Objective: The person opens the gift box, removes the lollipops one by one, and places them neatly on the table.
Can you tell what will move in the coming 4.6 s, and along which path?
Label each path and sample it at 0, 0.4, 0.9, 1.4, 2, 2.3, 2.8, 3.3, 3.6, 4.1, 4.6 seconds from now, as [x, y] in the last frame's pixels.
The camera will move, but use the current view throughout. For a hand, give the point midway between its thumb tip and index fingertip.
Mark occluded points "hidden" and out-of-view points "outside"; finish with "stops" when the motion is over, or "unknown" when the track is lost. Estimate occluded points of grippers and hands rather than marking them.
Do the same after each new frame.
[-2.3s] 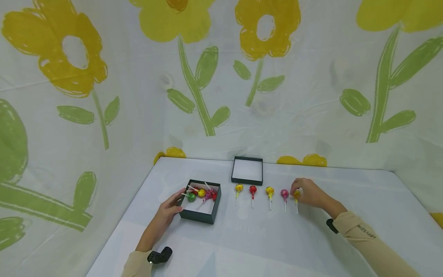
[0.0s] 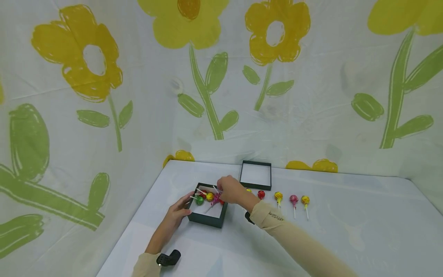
red lollipop: [222, 202] hidden hidden hidden [211, 205] [211, 202] [213, 196] [218, 193] [223, 191] [231, 196] [236, 200]
right hand: [217, 196] [207, 198] [209, 206] [213, 214] [209, 206] [208, 205] [209, 198] [215, 193] [221, 192] [228, 197] [233, 201]

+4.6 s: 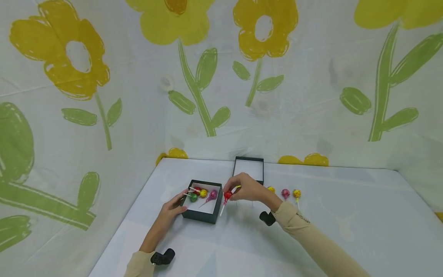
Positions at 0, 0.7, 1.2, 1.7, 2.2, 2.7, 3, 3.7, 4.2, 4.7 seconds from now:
red lollipop: [228, 196] [233, 205] [235, 212] stops
right hand: [225, 197] [231, 207] [232, 213] [233, 215] [229, 205] [219, 194] [215, 188] [205, 189] [204, 194] [203, 200]

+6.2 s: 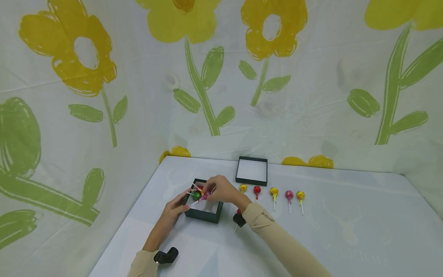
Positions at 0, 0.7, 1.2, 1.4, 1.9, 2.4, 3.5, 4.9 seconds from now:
pink lollipop: [206, 196] [215, 192] [225, 193] [228, 194] [238, 198] [248, 203] [258, 217] [257, 217]
right hand: [203, 197] [214, 192] [224, 193] [227, 194] [236, 199] [244, 205] [255, 218] [228, 195]

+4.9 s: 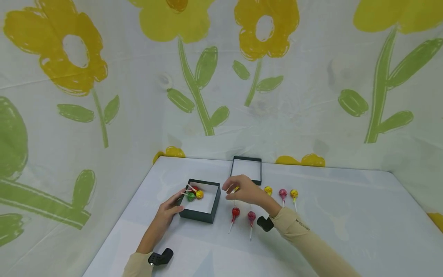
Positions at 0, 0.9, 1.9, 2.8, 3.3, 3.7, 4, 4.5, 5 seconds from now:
yellow lollipop: [199, 194] [199, 194] hidden [196, 192] [201, 188] [204, 190] [211, 191] [220, 195] [228, 198]
right hand: [223, 195] [197, 191] [193, 197] [191, 194] [197, 191] [201, 192] [208, 193] [216, 196] [224, 199]

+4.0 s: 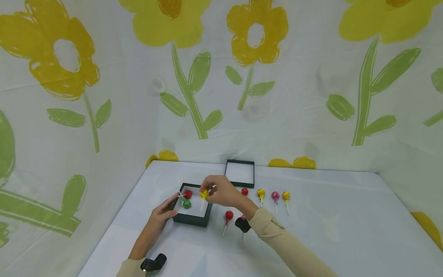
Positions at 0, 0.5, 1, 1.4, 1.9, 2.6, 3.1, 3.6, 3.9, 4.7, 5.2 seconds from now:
yellow lollipop: [204, 195] [213, 198] [221, 201] [232, 203] [246, 207] [262, 218] [264, 220] [263, 220] stops
right hand: [201, 196] [210, 199] [218, 202] [228, 204] [242, 209] [257, 220] [260, 223] [258, 226] [257, 224] [244, 213] [227, 204]

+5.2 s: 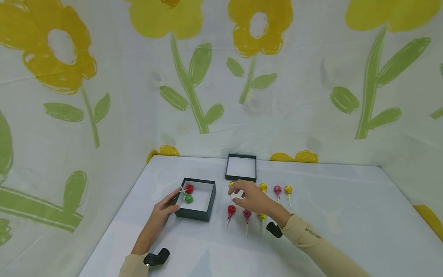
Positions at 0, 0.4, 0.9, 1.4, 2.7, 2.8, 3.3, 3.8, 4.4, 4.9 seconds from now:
green lollipop: [189, 199] [189, 199] [189, 199] [189, 199] [190, 191] [192, 189] [206, 185] [216, 186] [228, 189] [245, 194]
right hand: [229, 199] [216, 194] [199, 191] [187, 194] [187, 193] [189, 192] [203, 187] [211, 189] [225, 193] [241, 196]

